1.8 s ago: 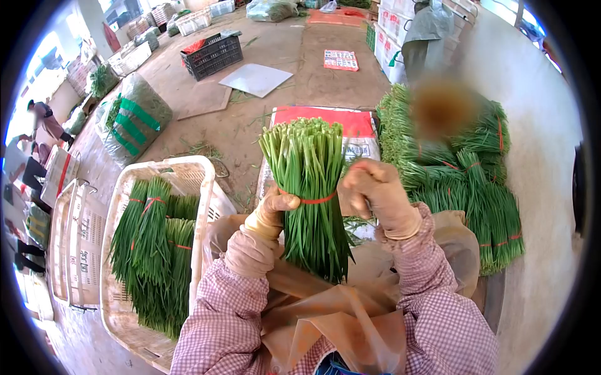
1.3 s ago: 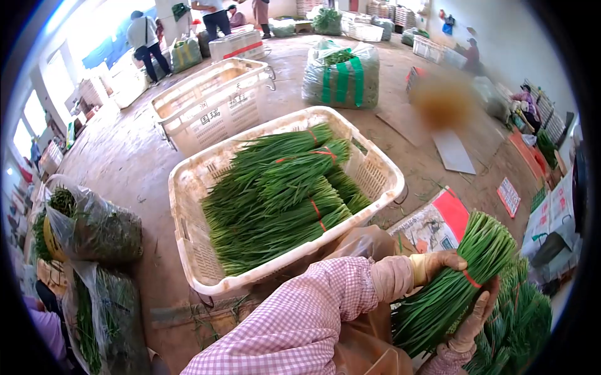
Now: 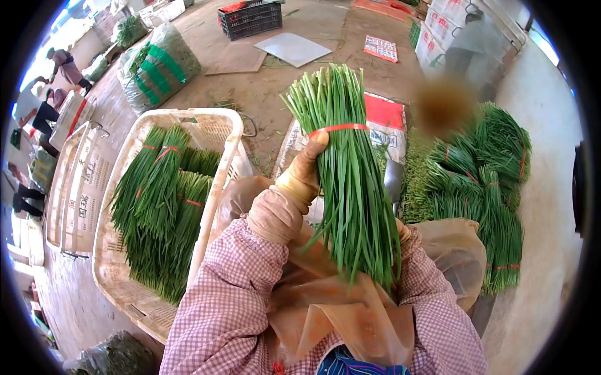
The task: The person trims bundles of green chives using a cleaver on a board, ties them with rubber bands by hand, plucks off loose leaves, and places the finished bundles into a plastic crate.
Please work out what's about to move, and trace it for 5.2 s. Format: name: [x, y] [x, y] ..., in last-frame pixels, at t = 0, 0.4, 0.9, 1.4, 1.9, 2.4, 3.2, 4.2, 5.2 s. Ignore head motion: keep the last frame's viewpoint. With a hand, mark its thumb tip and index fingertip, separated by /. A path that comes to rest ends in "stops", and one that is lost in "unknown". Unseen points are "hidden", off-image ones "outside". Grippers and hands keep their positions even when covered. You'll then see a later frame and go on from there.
bundle of green chives with red band: [346, 169] [345, 158] [359, 166] [366, 171] [371, 171] [367, 174] [357, 169] [369, 175] [286, 152]
left hand: [319, 138]/[359, 135] [355, 166]/[350, 129] [371, 186]/[366, 144] [375, 193]/[374, 154] [384, 193]/[377, 151] [382, 192]/[366, 143] [374, 169]/[354, 144] [393, 188]/[368, 156] [265, 125]/[281, 117]
right hand: [361, 209]/[345, 198] [402, 185]/[402, 176] [390, 150]/[399, 135] [408, 153]/[408, 155] [398, 162]/[406, 150] [457, 179]/[455, 178] [407, 166]/[406, 164] [407, 160]/[405, 163] [319, 239]/[316, 221]

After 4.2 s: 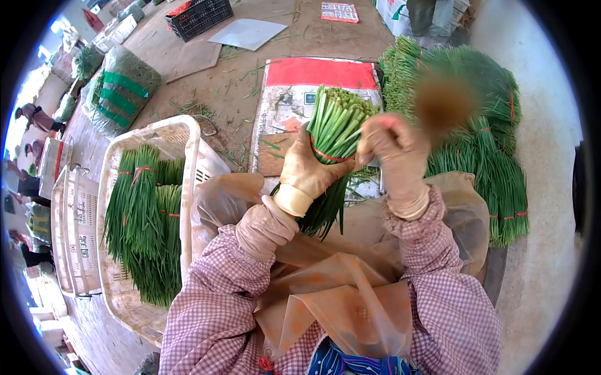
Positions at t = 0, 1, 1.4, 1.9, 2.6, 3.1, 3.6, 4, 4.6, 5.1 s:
bundle of green chives with red band: [332, 150] [222, 153] [224, 171] [275, 171] [266, 178] [256, 179] [115, 204] [147, 192] [149, 198] [146, 199]
left hand: [361, 160]/[328, 128] [190, 132]/[208, 117] [214, 140]/[208, 113] [139, 234]/[138, 228] [143, 235]/[145, 235] [148, 268]/[158, 247] [102, 183]/[116, 151] [156, 176]/[142, 170] [164, 172]/[146, 160] [170, 198]/[142, 189]
right hand: [366, 126]/[364, 129] [292, 230]/[287, 210] [309, 150]/[312, 101] [306, 181]/[294, 174] [288, 179]/[283, 178] [277, 185]/[272, 181] [114, 226]/[126, 196] [176, 209]/[176, 195] [263, 172]/[264, 173] [334, 189]/[331, 183]

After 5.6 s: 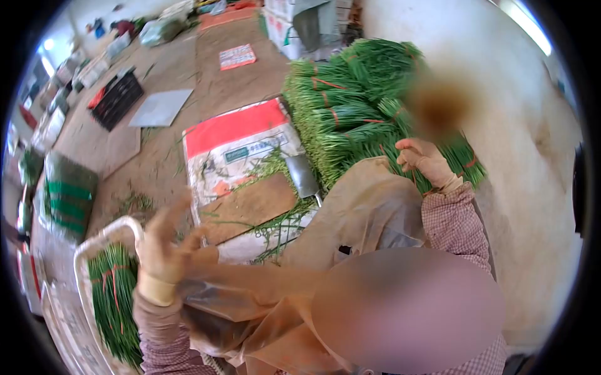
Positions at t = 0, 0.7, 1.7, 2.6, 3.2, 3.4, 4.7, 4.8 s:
bundle of green chives with red band: hidden hidden [410, 97] [184, 191] [196, 241] [206, 245] [223, 213] [226, 221]
left hand: [204, 231]/[187, 198] [292, 250]/[288, 235] [284, 228]/[280, 220] [172, 203]/[179, 162] [182, 255]/[198, 214] [200, 265]/[214, 221] [226, 229]/[203, 191] [209, 234]/[204, 188]
right hand: [403, 153]/[397, 149] [402, 119]/[400, 118] [421, 95]/[426, 93] [266, 232]/[236, 176] [195, 199]/[185, 183] [242, 109]/[232, 101] [239, 238]/[238, 197] [249, 241]/[241, 215]

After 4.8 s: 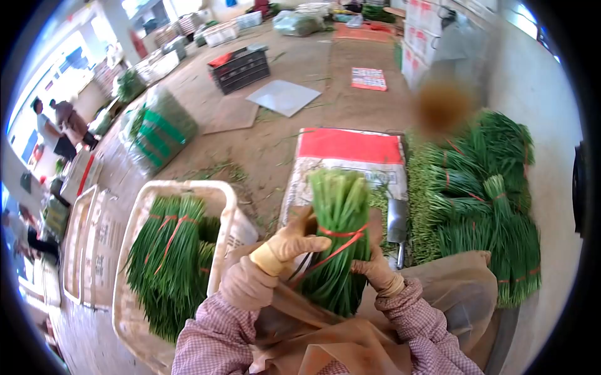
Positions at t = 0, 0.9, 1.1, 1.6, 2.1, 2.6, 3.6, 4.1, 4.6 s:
bundle of green chives with red band: [338, 239] [336, 225] [342, 230] [346, 220] [317, 216] [331, 225] [330, 231] [325, 236] [324, 238]
steel cleaver: [397, 223] [397, 223] [397, 223] [397, 223] [397, 223] [395, 225] [375, 211] [365, 223] [360, 223]
left hand: [331, 250]/[331, 200] [355, 238]/[337, 200] [321, 205]/[347, 206] [349, 236]/[338, 202] [329, 229]/[324, 205] [340, 235]/[331, 204] [346, 243]/[336, 212] [348, 241]/[339, 216] [348, 241]/[341, 224]
right hand: [346, 265]/[347, 238] [416, 163]/[379, 148] [408, 162]/[384, 151] [381, 202]/[372, 202] [378, 234]/[380, 233] [400, 247]/[407, 237] [380, 229]/[383, 233] [377, 241]/[382, 244] [370, 237]/[374, 242]

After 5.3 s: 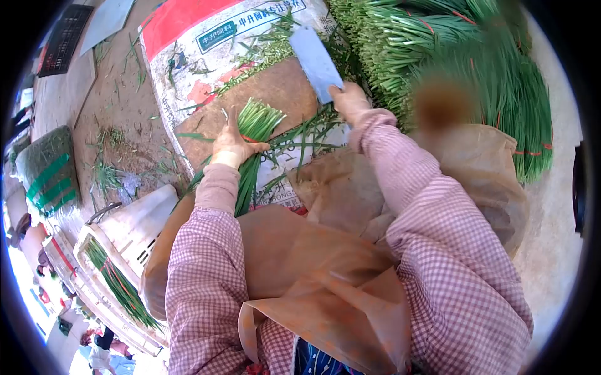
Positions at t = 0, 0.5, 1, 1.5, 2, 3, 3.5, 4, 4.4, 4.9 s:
bundle of green chives with red band: [252, 145] [220, 125] [198, 340] [183, 364] [189, 365] [188, 340] [191, 374] outside [188, 359] [210, 349]
steel cleaver: [316, 65] [321, 81] stops
left hand: [264, 149]/[230, 108] [217, 93]/[189, 75] outside/[135, 263] outside/[151, 340] outside/[168, 340] [178, 365]/[164, 353] [179, 365]/[167, 373] [187, 367]/[170, 372] [206, 364]/[189, 360] [216, 348]/[202, 348]
right hand: [329, 88]/[332, 96] [234, 159]/[236, 73] [265, 351]/[212, 296] outside/[192, 374] unknown

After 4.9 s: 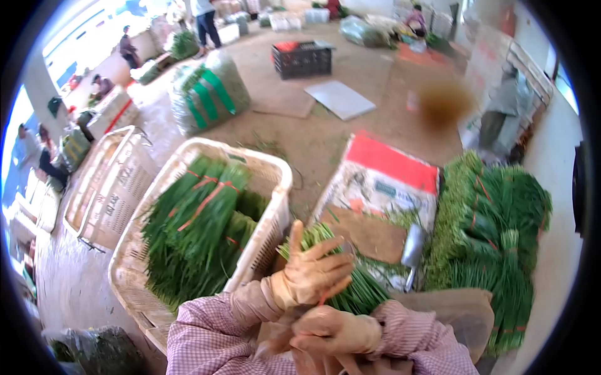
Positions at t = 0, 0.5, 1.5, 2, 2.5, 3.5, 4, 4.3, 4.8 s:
bundle of green chives with red band: [343, 277] [333, 268] [409, 267] [404, 256] [397, 249] [403, 239] [404, 245] [400, 241] [388, 232]
left hand: [345, 280]/[346, 269] [339, 296]/[354, 272] [413, 272]/[431, 258] [405, 255]/[417, 230] [408, 257]/[417, 231] [412, 256]/[402, 217] [407, 261]/[399, 221] [411, 255]/[397, 215] [400, 214]/[394, 201]
right hand: [295, 347]/[303, 346] [330, 309]/[362, 253] [420, 290]/[398, 258] [402, 292]/[378, 273] [397, 278]/[392, 265] [450, 224]/[454, 224] [427, 235]/[434, 229] [468, 229]/[465, 229] [396, 253]/[416, 225]

